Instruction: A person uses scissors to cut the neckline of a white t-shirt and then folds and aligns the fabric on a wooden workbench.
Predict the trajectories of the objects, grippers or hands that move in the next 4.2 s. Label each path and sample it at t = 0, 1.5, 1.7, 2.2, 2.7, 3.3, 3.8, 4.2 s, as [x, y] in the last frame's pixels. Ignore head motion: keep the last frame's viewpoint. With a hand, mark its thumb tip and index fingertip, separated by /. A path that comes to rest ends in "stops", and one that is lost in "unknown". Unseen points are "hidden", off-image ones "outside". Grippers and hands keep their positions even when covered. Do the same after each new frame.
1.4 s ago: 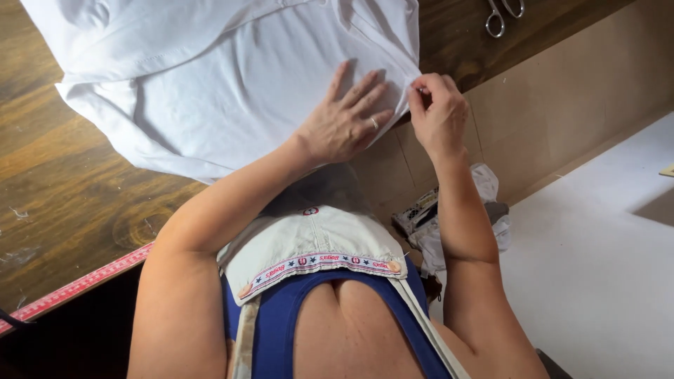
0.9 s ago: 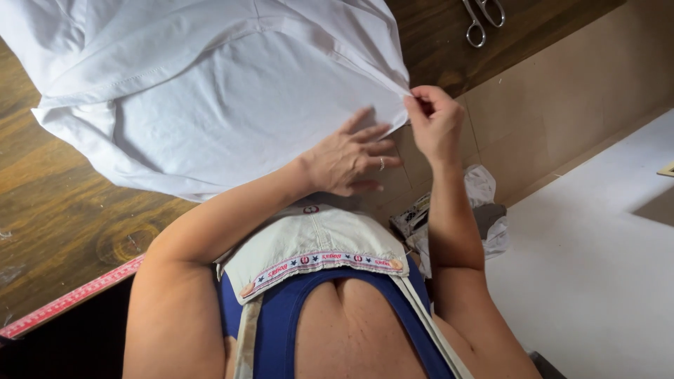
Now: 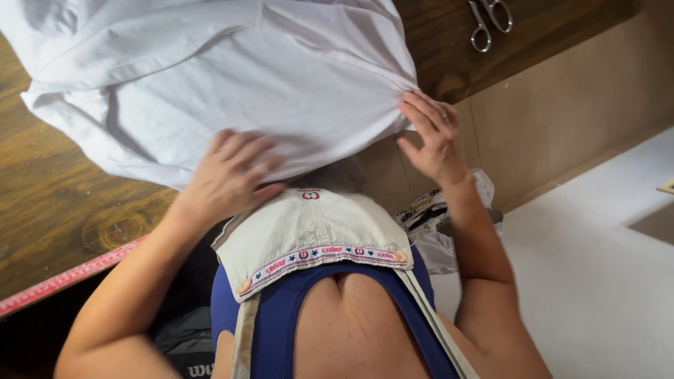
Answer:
white t-shirt: [226, 84] [238, 108] [243, 112] [261, 120] [267, 126] [252, 120] [252, 122] [269, 133]
left hand: [289, 181]/[286, 161] [352, 159]/[335, 150] [350, 156]/[339, 150] [358, 135]/[346, 136] [374, 142]/[377, 135] [362, 151]/[371, 134] [337, 154]/[335, 155] [342, 177]/[340, 178]
right hand: [399, 130]/[402, 103] [415, 106]/[412, 107] [416, 104]/[415, 104] [408, 106]/[400, 101] [426, 116]/[425, 126] [396, 123]/[396, 125] [398, 144]/[401, 143] [402, 142]/[409, 143]

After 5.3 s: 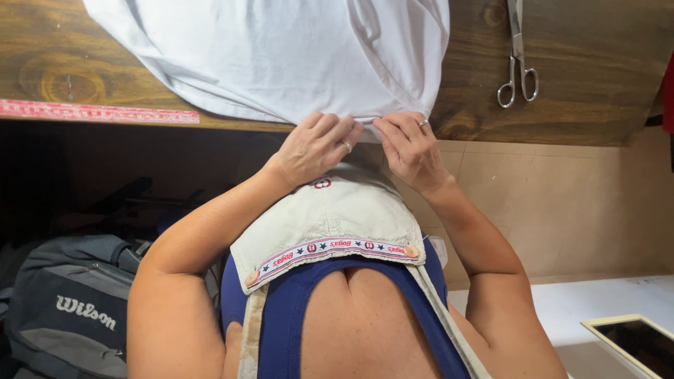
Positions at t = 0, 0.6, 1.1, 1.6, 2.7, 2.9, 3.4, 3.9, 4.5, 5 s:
white t-shirt: [284, 58] [284, 51] [277, 14] outside outside [287, 23] [313, 74] [322, 72] [322, 80] [320, 78]
sewing pin: hidden hidden hidden hidden hidden hidden [418, 56] [408, 94] [404, 106] [410, 121]
left hand: [361, 141]/[361, 129] [350, 128]/[359, 118] [368, 133]/[372, 121] [372, 129]/[391, 114] [386, 123]/[391, 98] [380, 132]/[392, 111] [368, 128]/[392, 121] [383, 136]/[388, 130] [383, 134]/[397, 124] [383, 135]/[400, 123]
right hand: [378, 130]/[376, 126] [376, 135]/[375, 117] [378, 143]/[383, 119] outside unknown

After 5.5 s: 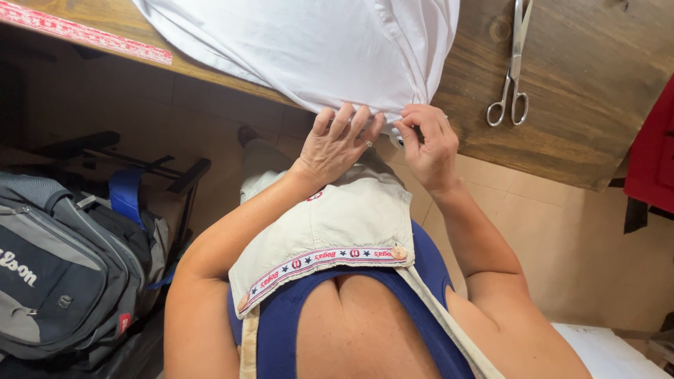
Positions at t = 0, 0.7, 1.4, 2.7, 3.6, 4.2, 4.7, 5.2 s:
white t-shirt: [311, 51] [304, 48] [296, 38] [283, 32] outside outside outside outside
left hand: [365, 126]/[379, 117] [366, 126]/[381, 113] [360, 120]/[382, 107] [251, 72]/[243, 72] unknown
right hand: [394, 120]/[403, 127] [377, 126]/[391, 135] [375, 118]/[386, 132] [302, 116]/[313, 104] [295, 54]/outside [316, 80]/[335, 50] [362, 112]/[368, 95] [363, 112]/[364, 114]

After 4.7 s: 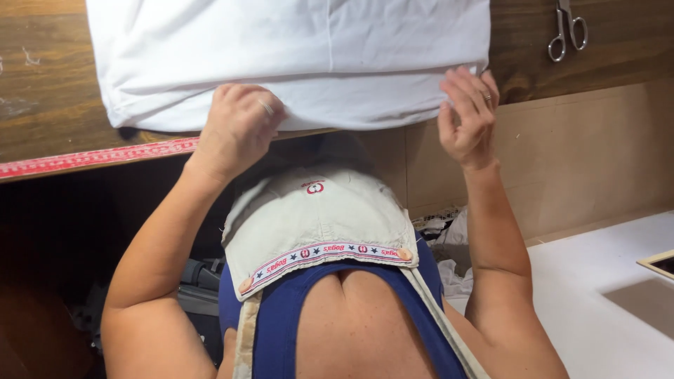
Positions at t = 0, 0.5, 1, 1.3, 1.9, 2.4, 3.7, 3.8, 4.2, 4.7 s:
left hand: [274, 108]/[275, 116] [276, 75]/[274, 79] [324, 137]/[325, 123] [357, 128]/[349, 131] [361, 96]/[364, 100] [384, 145]/[392, 137] [362, 126]/[367, 119] [364, 122]/[366, 117] [375, 117]/[373, 114] [381, 126]/[383, 122]
right hand: [444, 98]/[443, 81] [443, 97]/[445, 99] [425, 126]/[429, 124] [420, 121]/[420, 113] [401, 123]/[410, 103] [419, 106]/[417, 105] [408, 115]/[404, 113] [410, 116]/[405, 116] [413, 118]/[408, 117] [420, 115]/[410, 117]

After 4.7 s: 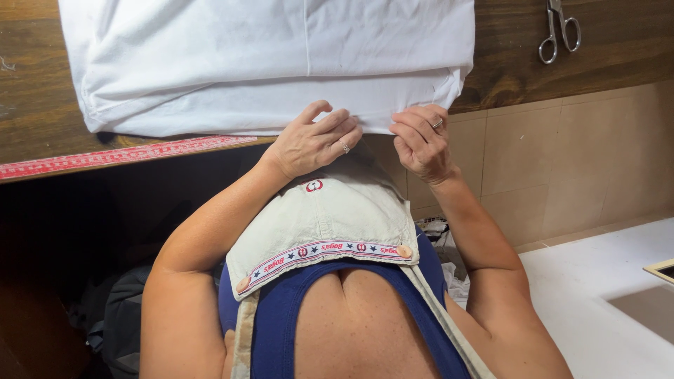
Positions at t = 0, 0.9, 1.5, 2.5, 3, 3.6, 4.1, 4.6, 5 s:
white t-shirt: [266, 61] [265, 61] [266, 25] [263, 52] [259, 70] [260, 67] stops
sewing pin: hidden hidden hidden hidden [428, 96] [413, 116] [407, 114] [407, 115] hidden
left hand: [357, 134]/[360, 130] [366, 137]/[371, 118] [387, 127]/[392, 115] [391, 122]/[400, 109] [384, 129]/[400, 116] [381, 130]/[405, 116] [385, 127]/[408, 113] [383, 131]/[404, 111] [382, 135]/[399, 120]
right hand: [398, 123]/[389, 125] [388, 128]/[390, 108] [419, 106]/[427, 102] outside [448, 105]/[444, 110] [422, 115]/[423, 118] [410, 120]/[415, 122] [405, 115]/[412, 119] [418, 121]/[431, 117]

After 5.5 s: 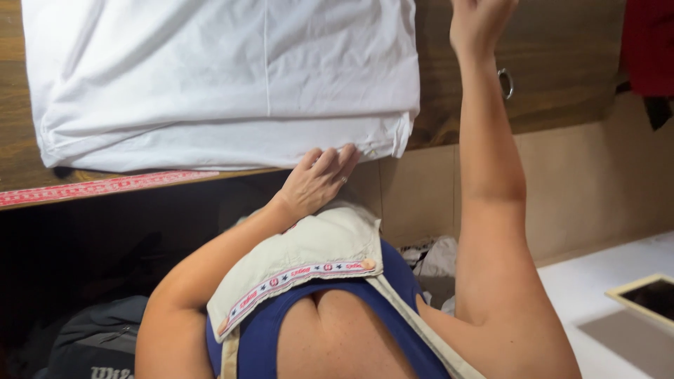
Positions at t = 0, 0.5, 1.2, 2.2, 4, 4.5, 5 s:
white t-shirt: [223, 82] [226, 84] [223, 119] [224, 113] [217, 89] [228, 99] [228, 127]
left hand: [338, 166]/[357, 150] [339, 164]/[346, 149] [335, 172]/[344, 158] [335, 172]/[340, 159] [322, 169]/[329, 162] [291, 164]/[292, 160] [282, 167]/[277, 177]
right hand: outside/[465, 1] outside [368, 150]/[369, 153] [341, 162]/[353, 167] outside unknown

